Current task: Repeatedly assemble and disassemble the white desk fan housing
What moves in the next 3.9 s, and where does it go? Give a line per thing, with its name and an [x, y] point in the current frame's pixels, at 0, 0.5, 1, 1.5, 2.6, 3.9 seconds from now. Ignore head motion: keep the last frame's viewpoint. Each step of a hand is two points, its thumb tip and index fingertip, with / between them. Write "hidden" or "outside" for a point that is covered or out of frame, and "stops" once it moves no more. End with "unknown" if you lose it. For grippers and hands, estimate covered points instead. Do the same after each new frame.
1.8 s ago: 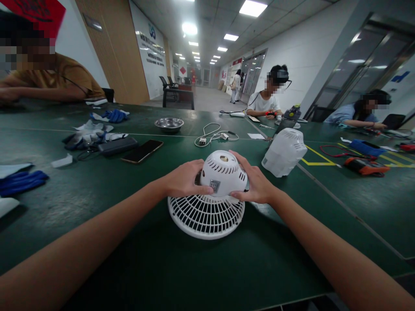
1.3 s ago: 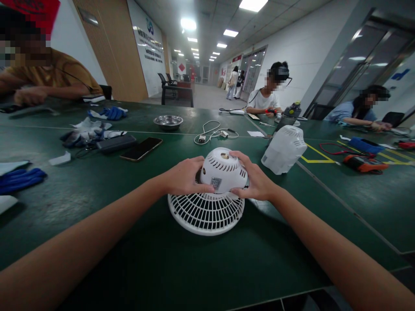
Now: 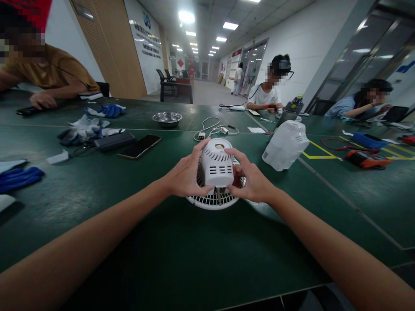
white round fan grille with motor: [214, 184] [212, 181] [210, 175] [212, 163] [215, 161] [210, 160]
white domed vented motor cover: [218, 163] [219, 162] [222, 156] [236, 144] hidden [255, 155]
white plastic fan base: [285, 145] [285, 145] [285, 145] [285, 145] [285, 145] [292, 133]
left hand: [213, 188]/[211, 137] [211, 183]/[207, 142] [192, 155]/[190, 150] [176, 146]/[182, 137] [194, 155]/[192, 157] [192, 156]/[190, 157]
right hand: [227, 189]/[224, 151] [229, 186]/[228, 147] [236, 170]/[237, 141] [238, 164]/[251, 137] unknown

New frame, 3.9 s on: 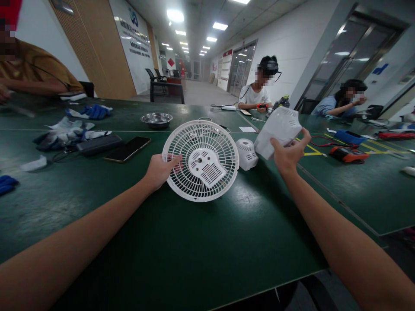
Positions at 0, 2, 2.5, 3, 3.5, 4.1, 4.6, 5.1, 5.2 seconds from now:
white round fan grille with motor: [200, 161] [201, 160] [201, 161] [202, 161] [201, 160] [201, 173] [198, 180] stops
white domed vented motor cover: [246, 154] hidden [233, 153] [226, 154] [226, 149] [226, 149] [226, 149] [232, 147] [234, 147]
white plastic fan base: [278, 132] [284, 133] [276, 141] stops
left hand: [182, 158]/[180, 159] [181, 158]/[180, 159] [181, 158]/[180, 159] [185, 161]/[182, 162] [183, 158]/[179, 160] [169, 145]/[181, 159] [182, 158]/[185, 160] stops
right hand: [273, 140]/[301, 129] [280, 139]/[308, 122] [232, 162]/[243, 148] [232, 158]/[231, 158] [220, 163]/[215, 163] [221, 168]/[232, 149] [228, 163]/[230, 149] [237, 153]/[241, 148] [245, 146]/[240, 150]

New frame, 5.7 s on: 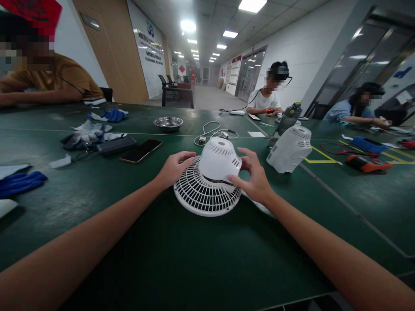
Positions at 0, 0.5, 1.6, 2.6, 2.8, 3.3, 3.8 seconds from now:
white round fan grille with motor: [207, 184] [206, 193] [205, 193] [214, 188] stops
white domed vented motor cover: [220, 160] [221, 170] [220, 169] [219, 169] [219, 169] [218, 173] [219, 173]
left hand: [195, 158]/[197, 155] [209, 188]/[211, 163] [210, 186]/[212, 164] [212, 196]/[212, 144] [213, 196]/[215, 149] [207, 200]/[214, 153] [210, 196]/[212, 151]
right hand: [229, 177]/[237, 150] [229, 187]/[231, 152] [228, 187]/[227, 152] [228, 192]/[228, 153] [228, 191]/[227, 154] [228, 192]/[224, 155] [223, 197]/[225, 153]

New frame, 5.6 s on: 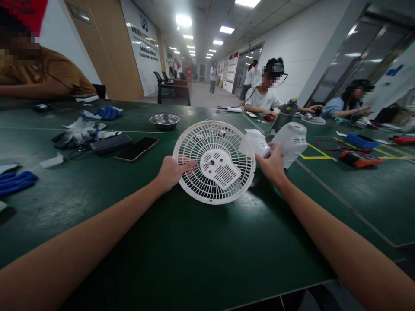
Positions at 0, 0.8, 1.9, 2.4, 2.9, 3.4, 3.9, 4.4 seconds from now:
white domed vented motor cover: [255, 144] [254, 154] hidden hidden hidden hidden [239, 155] [236, 151]
white plastic fan base: [289, 143] [288, 145] [282, 136] [285, 139] [288, 138] [283, 135] [280, 144] [280, 144]
right hand: [253, 154]/[267, 144] [281, 151]/[303, 141] [272, 147]/[291, 140] [281, 145]/[302, 138] [287, 142]/[309, 133] [274, 145]/[302, 128] [238, 165]/[248, 156] [233, 161]/[223, 165]

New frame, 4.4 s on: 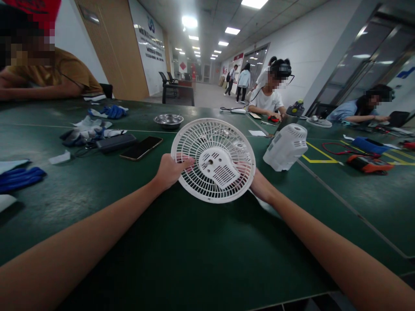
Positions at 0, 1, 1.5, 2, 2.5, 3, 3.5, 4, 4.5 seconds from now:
white round fan grille with motor: [213, 161] [206, 179] [207, 180] [207, 180] [208, 180] [208, 180] [208, 181] [208, 181] [206, 193]
white domed vented motor cover: [238, 155] [238, 155] [238, 155] [238, 155] [238, 155] [238, 155] [240, 153] [224, 151] [221, 165]
left hand: [195, 161]/[193, 162] [188, 156]/[193, 159] [190, 158]/[194, 162] [190, 158]/[195, 161] [191, 159]/[195, 161] [191, 158]/[195, 161] [192, 158]/[195, 163] [194, 157]/[192, 151] [210, 184]/[213, 163]
right hand: [237, 163]/[226, 167] [225, 182]/[228, 161] [225, 184]/[229, 158] [230, 179]/[228, 164] [235, 167]/[232, 162] [234, 163]/[232, 171] [240, 167]/[250, 148] [236, 164]/[243, 144] [230, 184]/[231, 148]

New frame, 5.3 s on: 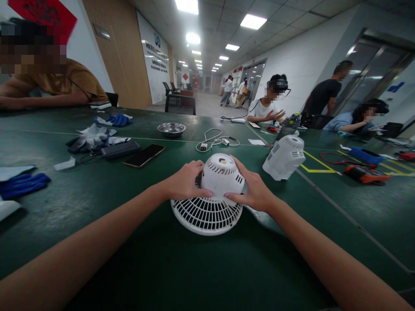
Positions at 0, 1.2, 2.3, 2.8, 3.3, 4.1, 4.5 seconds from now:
white round fan grille with motor: [207, 203] [215, 194] [213, 187] [217, 172] [216, 174] [211, 171] [211, 172]
white domed vented motor cover: [222, 175] [220, 176] [228, 168] [230, 172] [253, 161] [260, 167] [260, 167]
white plastic fan base: [284, 157] [284, 157] [284, 157] [284, 157] [284, 157] [294, 150] [297, 148]
left hand: [211, 194]/[215, 175] [214, 201]/[216, 155] [187, 157]/[192, 156] [200, 169]/[201, 170] [200, 171]/[198, 170] stops
right hand: [226, 196]/[230, 153] [230, 200]/[226, 162] [233, 189]/[240, 156] [240, 170]/[228, 178] [251, 168]/[261, 153] unknown

